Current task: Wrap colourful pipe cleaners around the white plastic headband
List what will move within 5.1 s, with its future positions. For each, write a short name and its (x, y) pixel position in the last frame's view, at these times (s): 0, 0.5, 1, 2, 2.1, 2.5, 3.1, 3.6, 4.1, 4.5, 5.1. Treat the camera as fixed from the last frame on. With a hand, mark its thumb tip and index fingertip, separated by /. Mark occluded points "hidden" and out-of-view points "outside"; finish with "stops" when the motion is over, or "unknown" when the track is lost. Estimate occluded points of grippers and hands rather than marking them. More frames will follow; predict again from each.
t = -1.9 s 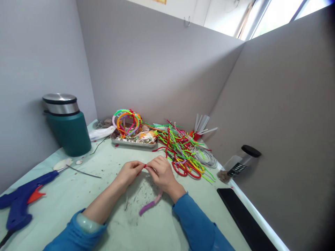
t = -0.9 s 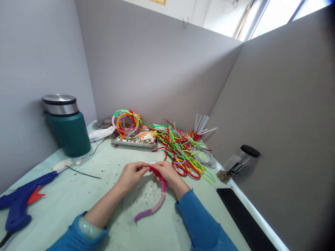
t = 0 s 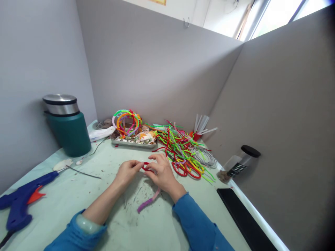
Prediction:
partly wrapped plastic headband: (158, 193) (158, 193) (160, 196) (163, 186) (163, 186) (161, 186) (158, 192) (158, 197) (167, 190) (165, 186) (163, 185)
red pipe cleaner: (146, 166) (147, 163) (148, 166) (155, 170) (154, 170) (148, 165) (147, 165) (144, 166) (153, 170) stops
left hand: (145, 163)/(144, 168) (145, 160)/(141, 169) (148, 164)/(145, 171) (149, 167)/(150, 169) (149, 167)/(150, 168) (145, 163)/(143, 168) (145, 160)/(139, 168) (146, 163)/(142, 171) (153, 170)/(149, 178) (152, 170)/(151, 173) (149, 165)/(147, 170)
right hand: (146, 172)/(147, 169) (152, 168)/(150, 169) (150, 166)/(148, 167) (152, 164)/(153, 169) (153, 162)/(153, 167) (151, 162)/(150, 163) (150, 168)/(146, 163) (147, 172)/(141, 171) (151, 163)/(151, 167) (152, 164)/(155, 168) (153, 161)/(151, 163)

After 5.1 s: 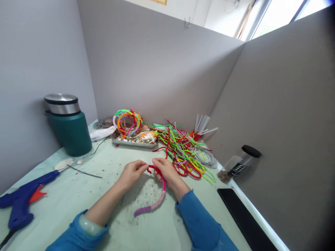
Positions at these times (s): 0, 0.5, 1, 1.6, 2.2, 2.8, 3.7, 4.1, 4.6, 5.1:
partly wrapped plastic headband: (164, 185) (164, 188) (162, 192) (161, 195) (166, 190) (167, 187) (164, 188) (164, 190) (163, 191) (162, 194)
red pipe cleaner: (154, 168) (148, 169) (147, 168) (145, 171) (150, 169) (156, 170) (152, 170) (148, 172) (147, 168) (148, 168)
right hand: (154, 160)/(152, 163) (152, 163)/(150, 166) (150, 167)/(146, 166) (147, 172)/(142, 171) (152, 164)/(150, 166) (152, 166)/(155, 168) (150, 162)/(150, 167) (150, 165)/(149, 169) (151, 166)/(147, 165) (150, 169)/(145, 167)

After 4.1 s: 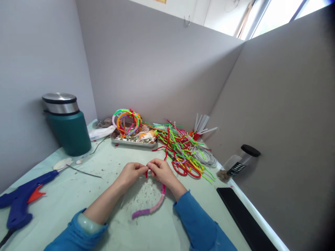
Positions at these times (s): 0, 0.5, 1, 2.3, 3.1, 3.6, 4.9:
red pipe cleaner: (147, 172) (146, 168) (148, 168) (150, 167) (156, 171) (155, 169) (147, 170)
left hand: (150, 167)/(147, 173) (147, 166)/(145, 164) (146, 166)/(144, 164) (150, 167)/(147, 175) (152, 168)/(151, 169) (149, 166)/(151, 167) (149, 169)/(147, 173)

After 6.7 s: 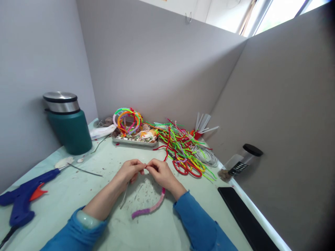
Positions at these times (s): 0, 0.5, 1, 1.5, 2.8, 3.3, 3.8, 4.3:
red pipe cleaner: (146, 167) (150, 164) (149, 163) (148, 165) (148, 166) (148, 167) (155, 171) (155, 174)
left hand: (148, 163)/(144, 169) (148, 165)/(147, 166) (147, 166)/(152, 164) (147, 165)/(148, 171) (148, 165)/(146, 170) (150, 165)/(148, 170) (149, 168)/(147, 175) (147, 170)/(146, 176)
right hand: (149, 167)/(147, 170) (152, 165)/(152, 167) (152, 165)/(151, 167) (151, 166)/(150, 168) (151, 166)/(150, 167) (152, 166)/(150, 168) (173, 155)/(170, 156) (184, 159)/(185, 162)

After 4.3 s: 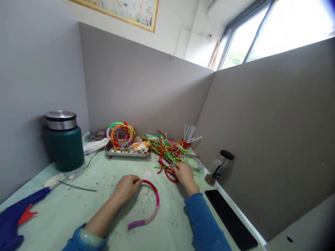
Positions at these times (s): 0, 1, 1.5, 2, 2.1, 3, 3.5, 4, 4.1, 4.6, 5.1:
partly wrapped plastic headband: (157, 194) (152, 198) (151, 197) (149, 196) (149, 196) (158, 198) stops
lilac pipe cleaner: (171, 166) (192, 126) (181, 122) (177, 128) (180, 125) (128, 170) (134, 170) (136, 162) (133, 162) (134, 164) (136, 158)
left hand: (141, 180)/(141, 186) (141, 182)/(142, 184) (141, 183)/(141, 185) (140, 183)/(142, 185) (140, 183)/(142, 185) (135, 165)/(139, 166) (135, 164)/(135, 177) (138, 166)/(140, 173) (142, 169)/(142, 176) (141, 170)/(140, 178) (144, 171)/(143, 175)
right hand: (174, 167)/(175, 170) (196, 120)/(194, 118) (186, 116)/(184, 116) (180, 121)/(179, 120) (182, 121)/(181, 120) (143, 166)/(140, 168) (152, 165)/(151, 169) (149, 167)/(148, 172) (147, 170)/(146, 173) (147, 173)/(142, 174) (147, 174)/(147, 179)

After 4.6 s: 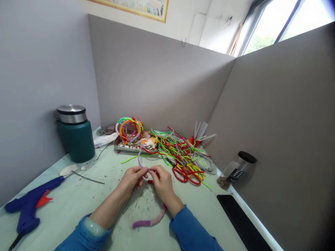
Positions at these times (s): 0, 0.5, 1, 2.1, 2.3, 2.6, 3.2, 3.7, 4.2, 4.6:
lilac pipe cleaner: (140, 160) (142, 154) (136, 157) (135, 158) (137, 158) (138, 159) (139, 158) (138, 157) (157, 166) (158, 166)
left hand: (147, 167)/(146, 175) (150, 169)/(150, 173) (146, 164)/(143, 169) (144, 164)/(141, 173) (146, 166)/(142, 174) (147, 167)/(143, 174) (146, 164)/(149, 164) (144, 164)/(146, 162) (152, 174)/(154, 179) (156, 180)/(155, 185)
right hand: (153, 171)/(148, 172) (153, 172)/(153, 176) (152, 171)/(151, 168) (150, 173)/(150, 168) (151, 173)/(148, 171) (152, 172)/(151, 174) (149, 173)/(149, 173) (148, 172)/(150, 176) (153, 166)/(151, 169) (158, 164)/(155, 170)

